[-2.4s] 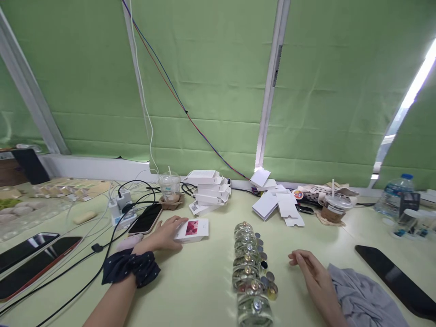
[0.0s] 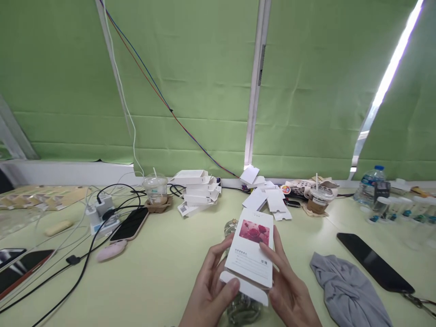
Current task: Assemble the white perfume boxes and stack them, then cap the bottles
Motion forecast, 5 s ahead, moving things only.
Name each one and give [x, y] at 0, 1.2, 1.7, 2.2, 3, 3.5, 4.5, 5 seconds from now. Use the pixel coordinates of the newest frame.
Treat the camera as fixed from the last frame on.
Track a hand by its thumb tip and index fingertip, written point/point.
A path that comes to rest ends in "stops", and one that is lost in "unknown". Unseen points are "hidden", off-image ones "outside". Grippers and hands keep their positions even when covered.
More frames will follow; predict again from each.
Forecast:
white perfume box with pink rose picture: [251, 248] [256, 277] [256, 288] [229, 306] [186, 280] [186, 276] [184, 280] [184, 275]
left hand: [239, 276]/[234, 240] [246, 322]/[230, 276] outside/[227, 296] outside/[199, 251] [184, 282]/[181, 257] [182, 271]/[181, 251] [176, 270]/[181, 261] [173, 275]/[173, 246]
right hand: [272, 288]/[262, 248] outside/[271, 284] outside/[266, 305] outside/[236, 326] [274, 255]/[271, 255] [276, 256]/[273, 256] [254, 204]/[255, 205] [255, 200]/[256, 201]

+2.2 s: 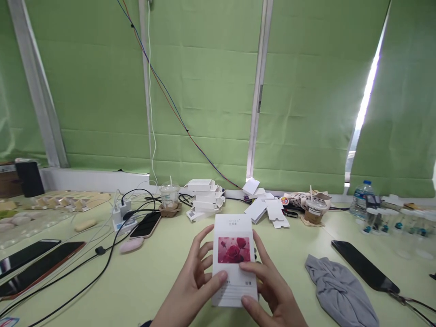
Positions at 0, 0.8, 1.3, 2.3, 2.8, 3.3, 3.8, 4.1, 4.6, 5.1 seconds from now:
white perfume box with pink rose picture: [234, 259] [200, 258] [200, 256] [198, 259] [197, 258] [197, 259] [198, 257] [198, 254] [196, 256] [202, 266]
plain white cardboard insert: [255, 211] [255, 211] [255, 211] [254, 209] [254, 210] [253, 211] [260, 210] [261, 208] [257, 209] [247, 216]
left hand: [226, 264]/[214, 226] [200, 257]/[197, 241] [198, 249]/[196, 238] [193, 249]/[196, 245] [189, 258]/[189, 235] [192, 264]/[190, 235] [185, 273]/[200, 233] [188, 266]/[209, 230] [192, 269]/[205, 241] [198, 282]/[207, 242]
right hand: [247, 296]/[239, 270] [270, 245]/[268, 248] [273, 249]/[271, 251] [255, 211]/[257, 213] [256, 209]/[258, 210] [255, 209]/[256, 210] [259, 211]/[262, 212] [260, 212]/[267, 213] [257, 213]/[261, 208] [252, 221]/[250, 221]

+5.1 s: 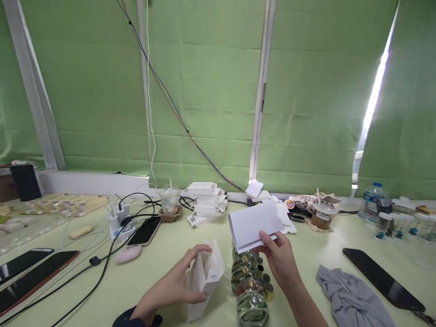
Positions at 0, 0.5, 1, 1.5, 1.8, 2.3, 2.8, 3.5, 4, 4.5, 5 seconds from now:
white perfume box with pink rose picture: [205, 282] [210, 282] [207, 282] [207, 282] [209, 281] [216, 282] [200, 286] [198, 287] [184, 274] [187, 275] [219, 272]
plain white cardboard insert: [255, 226] [240, 251] [233, 260] [231, 264] [231, 264] [226, 265] [196, 287] [193, 289] [186, 273] [190, 274] [232, 280]
left hand: [201, 301]/[210, 253] [212, 301]/[214, 243] [207, 292]/[214, 246] [208, 291]/[213, 248] [208, 289]/[216, 245] [218, 290]/[218, 244] [209, 292]/[192, 275] [191, 293]/[188, 280] [187, 279]/[165, 254] [187, 296]/[188, 267] [212, 314]/[223, 252]
right hand: [261, 232]/[258, 231] [245, 260]/[243, 273] [244, 265]/[241, 267] [244, 274]/[237, 268] [243, 273]/[234, 262] [232, 277]/[226, 256] [222, 291]/[213, 280] [227, 295]/[217, 274] [272, 243]/[269, 242] [266, 245]/[262, 243] [241, 274]/[221, 281]

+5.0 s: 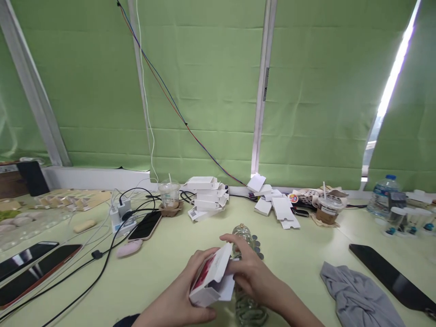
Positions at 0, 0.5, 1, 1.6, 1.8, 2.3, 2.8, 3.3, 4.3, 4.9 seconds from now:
white perfume box with pink rose picture: [210, 278] [210, 266] [189, 248] [162, 245] [160, 252] stops
plain white cardboard insert: [225, 284] [236, 256] [261, 218] [264, 223] stops
white perfume box with dark green gardenia picture: [202, 182] [202, 182] [202, 182] [202, 182] [196, 184] [202, 187] [232, 285] [243, 269] [249, 248] [249, 253]
left hand: [208, 314]/[220, 250] [205, 313]/[215, 256] [188, 269]/[184, 241] [163, 262]/[160, 246] [168, 262]/[160, 244] [183, 246]/[178, 227] [204, 257]/[185, 224] [210, 249]/[206, 227] [231, 284]/[230, 278] [227, 291]/[230, 279]
right hand: [238, 272]/[217, 280] [247, 252]/[231, 257] [272, 224]/[265, 221] [220, 195]/[219, 185] [205, 188]/[207, 181] [218, 186]/[219, 187] [254, 264]/[253, 261] [281, 252]/[271, 232] [268, 279]/[264, 265] [265, 307]/[261, 308]

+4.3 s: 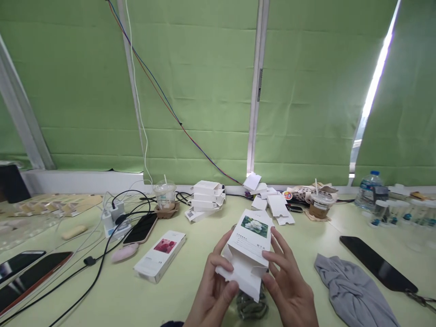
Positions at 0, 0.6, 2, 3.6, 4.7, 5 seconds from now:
white perfume box with dark green gardenia picture: [249, 243] [250, 248] [250, 254] [162, 242] [172, 228] [172, 228]
white perfume box with light green jasmine picture: [206, 187] [206, 187] [206, 187] [206, 187] [217, 183] [237, 213]
left hand: [233, 279]/[232, 274] [230, 285]/[232, 274] [240, 289]/[235, 278] [165, 259]/[157, 251] [213, 189]/[212, 183] [227, 209]/[220, 200]
right hand: [268, 272]/[264, 259] [266, 298]/[263, 300] [275, 298]/[268, 289] [298, 251]/[297, 244] [267, 221]/[267, 223] [253, 213]/[249, 201]

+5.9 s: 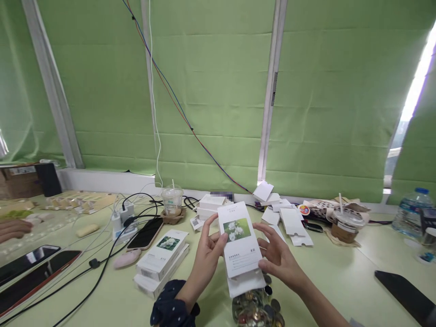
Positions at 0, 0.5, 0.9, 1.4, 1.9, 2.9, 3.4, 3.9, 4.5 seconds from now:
white perfume box with light green jasmine picture: [240, 242] [242, 231] [242, 229] [244, 229] [244, 229] [207, 227] [161, 248] [155, 245] hidden
left hand: [227, 232]/[219, 215] [238, 263]/[237, 224] [240, 252]/[237, 228] [243, 258]/[240, 230] [246, 261]/[239, 225] [198, 230]/[204, 220] [147, 244]/[152, 239] [220, 220]/[222, 199] unknown
right hand: [262, 262]/[255, 226] [259, 254]/[254, 249] [257, 260]/[253, 248] [257, 253]/[256, 251] [257, 254]/[255, 251] [258, 247]/[252, 234] [262, 230]/[261, 235] [263, 231]/[261, 236] [265, 227]/[262, 233]

